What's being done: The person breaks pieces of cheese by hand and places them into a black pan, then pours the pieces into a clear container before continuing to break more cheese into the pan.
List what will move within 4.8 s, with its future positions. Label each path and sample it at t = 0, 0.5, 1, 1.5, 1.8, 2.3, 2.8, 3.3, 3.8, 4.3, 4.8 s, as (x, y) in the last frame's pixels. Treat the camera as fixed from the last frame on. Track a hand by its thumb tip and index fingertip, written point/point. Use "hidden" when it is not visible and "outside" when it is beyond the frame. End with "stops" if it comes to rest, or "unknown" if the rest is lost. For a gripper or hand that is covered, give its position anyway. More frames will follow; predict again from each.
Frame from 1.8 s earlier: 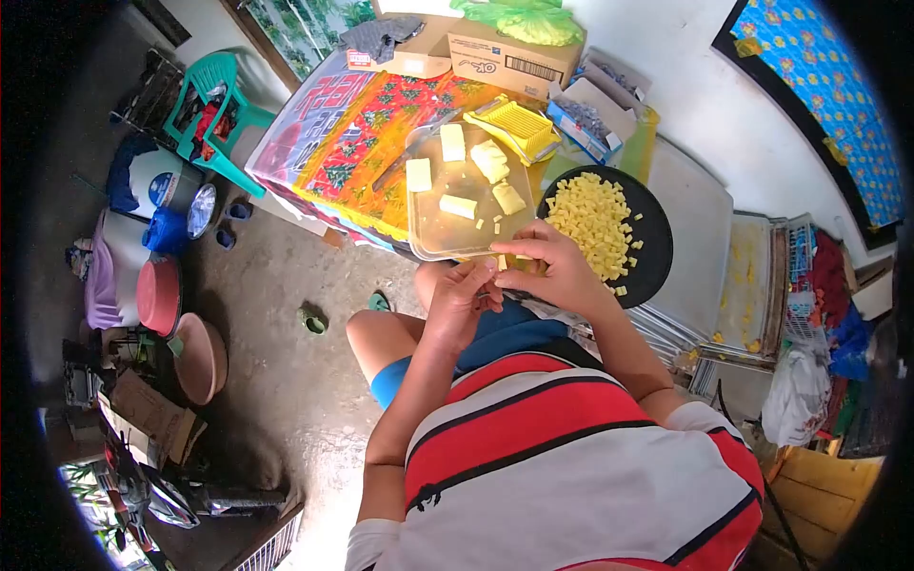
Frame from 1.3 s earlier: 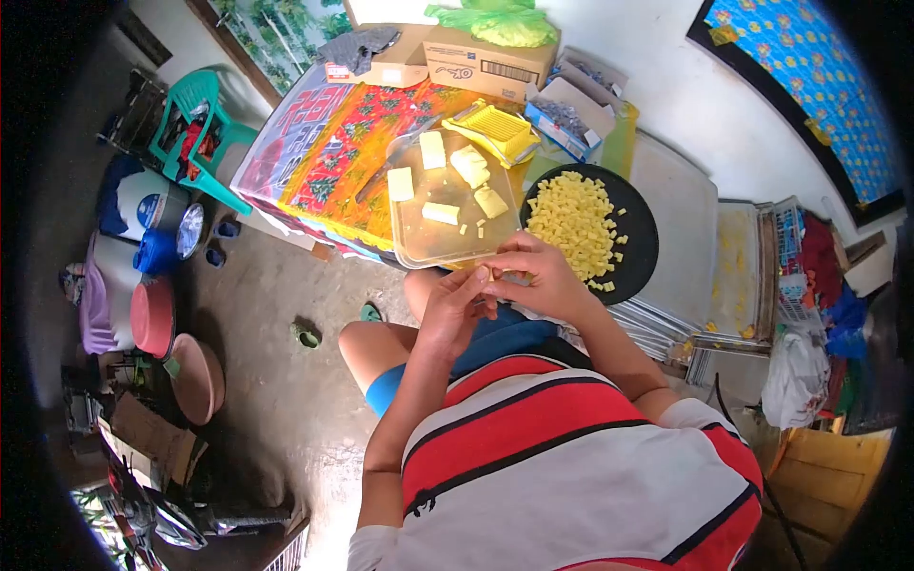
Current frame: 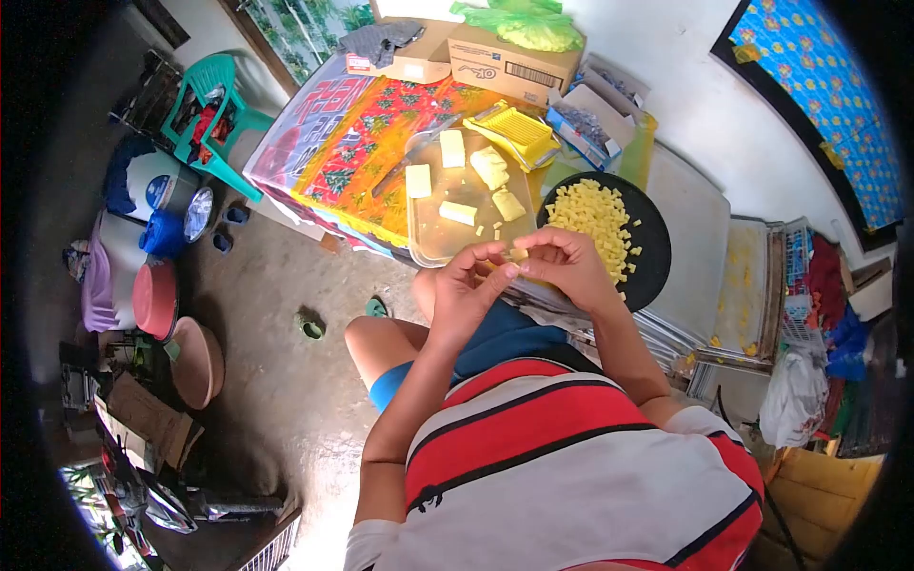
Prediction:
small cheese piece: (518, 256) (504, 262) (507, 266) (494, 268) (492, 269) (512, 253) (537, 238) (560, 225) (523, 250) (534, 246) hidden
left hand: (512, 268)/(505, 245) (481, 270)/(491, 257) (481, 269)/(484, 259) (485, 275)/(487, 258) (488, 276)/(490, 261) (469, 268)/(480, 261) (473, 262)/(480, 255) (471, 261)/(482, 253) (467, 264)/(477, 258) stops
right hand: (525, 268)/(517, 245) (515, 268)/(503, 246) (495, 277)/(497, 258) (501, 275)/(491, 267) (500, 272)/(490, 270) (522, 252)/(514, 256) (618, 224)/(621, 213) (574, 234)/(565, 218) (543, 252)/(525, 238) (545, 246)/(528, 231) (615, 225)/(621, 217)

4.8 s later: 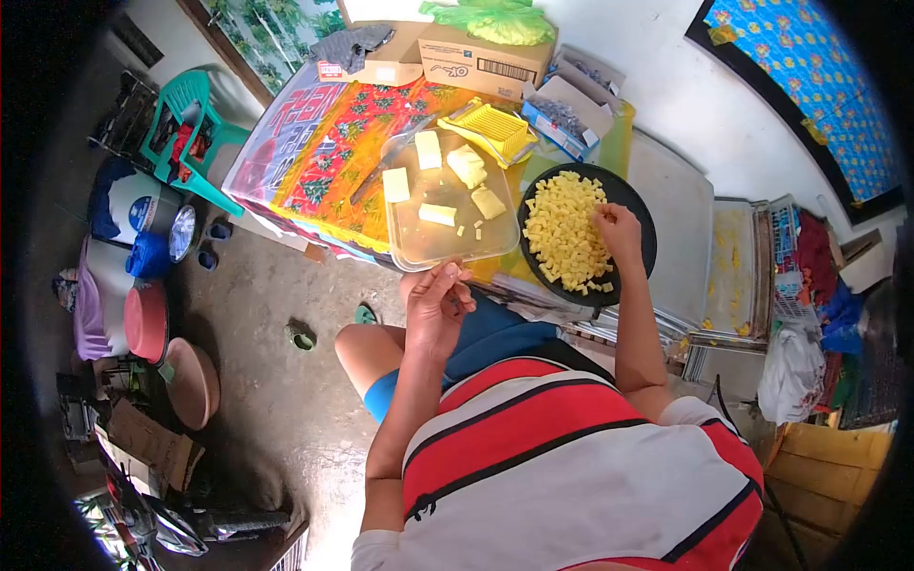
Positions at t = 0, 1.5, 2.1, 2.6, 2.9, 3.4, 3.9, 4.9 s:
tiny cheese cube: (460, 231) (460, 231) (460, 231) (460, 231) (460, 231) (460, 231) (441, 229) (576, 206)
left hand: (449, 269)/(457, 261) (428, 272)/(432, 264) (423, 274)/(427, 268) (434, 270)/(436, 268) (421, 278)/(426, 276) (429, 275)/(435, 272) (420, 281)/(427, 277) (444, 275)/(448, 273)
right hand: (597, 216)/(603, 207) (481, 229)/(467, 218) (591, 207)/(594, 200) (502, 233)/(497, 222) (465, 235)/(462, 230) (470, 233)/(465, 226) (446, 232)/(450, 232) (562, 207)/(564, 201)

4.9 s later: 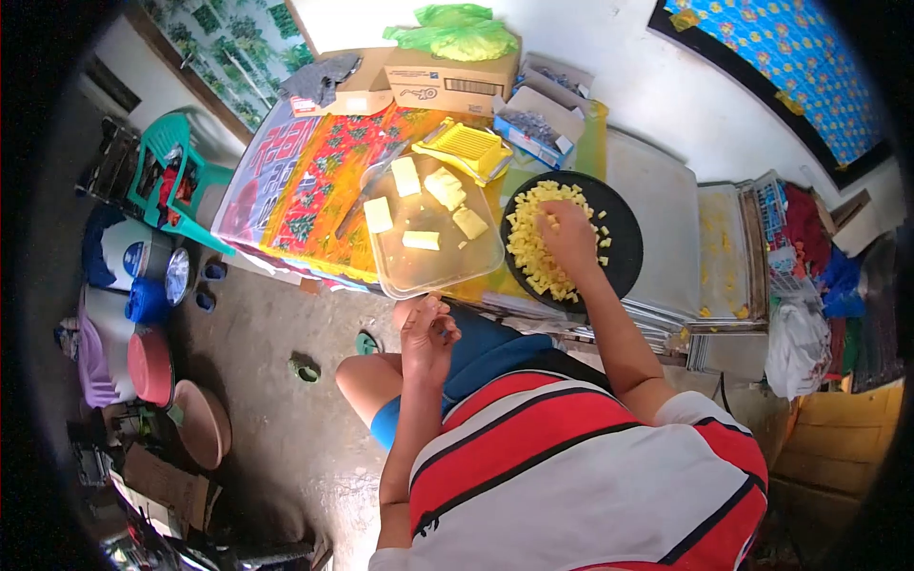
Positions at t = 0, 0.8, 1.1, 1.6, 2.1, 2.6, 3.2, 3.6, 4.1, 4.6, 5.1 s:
left hand: (430, 303)/(435, 300) (413, 305)/(415, 298) (419, 290)/(420, 278) (421, 287)/(422, 272) (405, 284)/(414, 281) (412, 289)/(425, 286) (410, 291)/(424, 291) (406, 292)/(415, 283) (403, 253)/(408, 250) (422, 253)/(424, 245) (417, 255)/(421, 244)
right hand: (540, 220)/(543, 213) (469, 250)/(469, 244) (441, 267)/(437, 261) (435, 281)/(429, 274) (426, 293)/(412, 274) (425, 295)/(407, 275) (426, 282)/(411, 248) (422, 250)/(415, 223) (427, 238)/(426, 210) (435, 244)/(428, 206) (438, 251)/(428, 216)

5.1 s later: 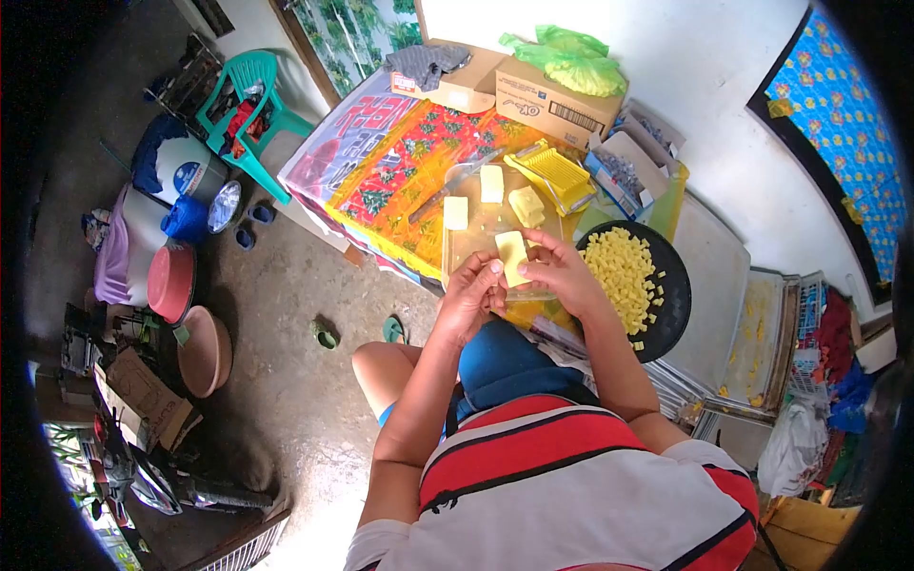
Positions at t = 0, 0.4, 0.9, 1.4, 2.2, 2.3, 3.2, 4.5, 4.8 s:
rectangular cheese slab: (513, 257) (510, 267) (512, 276) (516, 287) (510, 286) (509, 278) (529, 255) (516, 270) (519, 256)
left hand: (500, 266)/(504, 257) (509, 277)/(510, 257) (498, 267)/(500, 270) (501, 274)/(501, 293) (486, 266)/(491, 276) (492, 270)/(496, 273) (519, 269)/(519, 256) (492, 254)/(505, 267) (476, 250)/(490, 259)
right hand: (521, 269)/(517, 232) (518, 278)/(510, 235) (520, 282)/(507, 245) (516, 271)/(504, 256) (514, 287)/(504, 251) (516, 284)/(509, 241) (539, 272)/(533, 225) (516, 269)/(509, 249) (519, 260)/(527, 243)

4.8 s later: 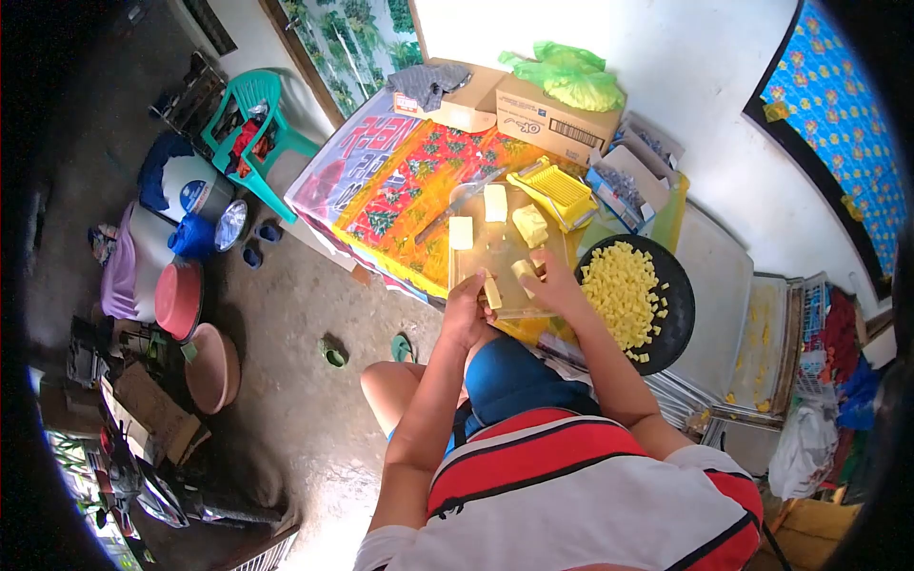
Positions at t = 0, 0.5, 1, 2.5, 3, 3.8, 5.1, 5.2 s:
narrow cheese strip: (493, 293) (497, 288) (513, 291) (519, 288) (524, 287) (570, 291) (655, 275) (652, 276)
left hand: (481, 270)/(496, 278) (481, 270)/(492, 275) (507, 283)/(509, 278) (505, 288)/(514, 295) (515, 296)/(517, 296) (528, 293)/(531, 297) (646, 273)/(644, 274) (643, 277)/(642, 273)
right hand: (524, 279)/(531, 261) (506, 283)/(500, 275) (512, 285)/(502, 280) (524, 288)/(518, 279) (530, 296)/(526, 286) (577, 287)/(568, 280) (661, 282)/(658, 270) (655, 286)/(650, 270)

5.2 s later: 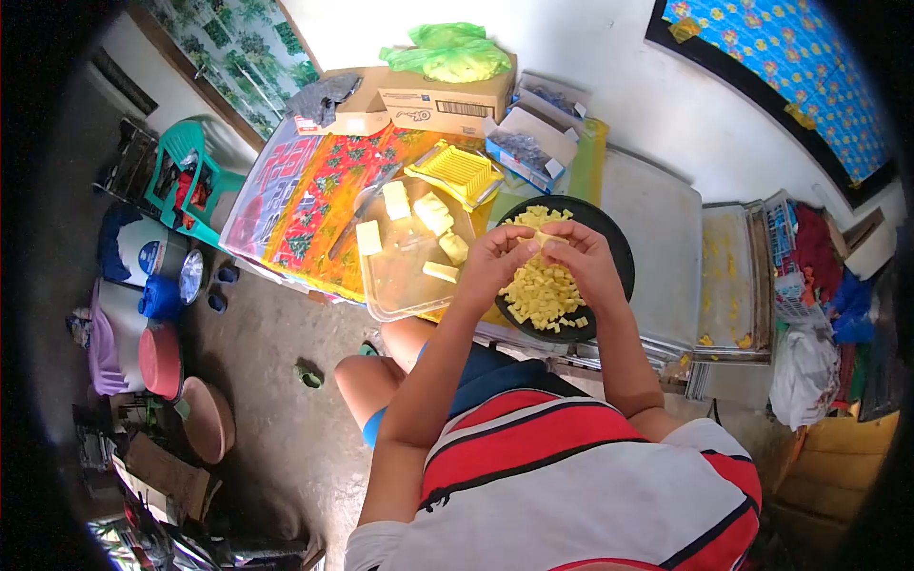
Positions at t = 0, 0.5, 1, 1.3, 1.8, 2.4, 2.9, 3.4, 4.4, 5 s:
narrow cheese strip: (544, 238) (521, 246) (577, 240) (570, 244) (543, 246) (577, 238) (561, 249) (550, 253) (563, 251) (567, 244)
left hand: (532, 242)/(533, 237) (492, 246)/(500, 243) (550, 255)/(543, 247) (546, 243)/(545, 244) (522, 250)/(525, 247) (545, 267)/(539, 259) (545, 253)/(545, 249) (535, 255)/(540, 253) (514, 243)/(527, 254) (541, 263)/(534, 258)
right hand: (549, 248)/(542, 232) (523, 253)/(516, 232) (573, 243)/(572, 234) (566, 247)/(565, 237) (545, 255)/(543, 236) (574, 241)/(572, 229) (562, 256)/(560, 243) (552, 262)/(548, 245) (557, 260)/(557, 244) (569, 248)/(568, 237)

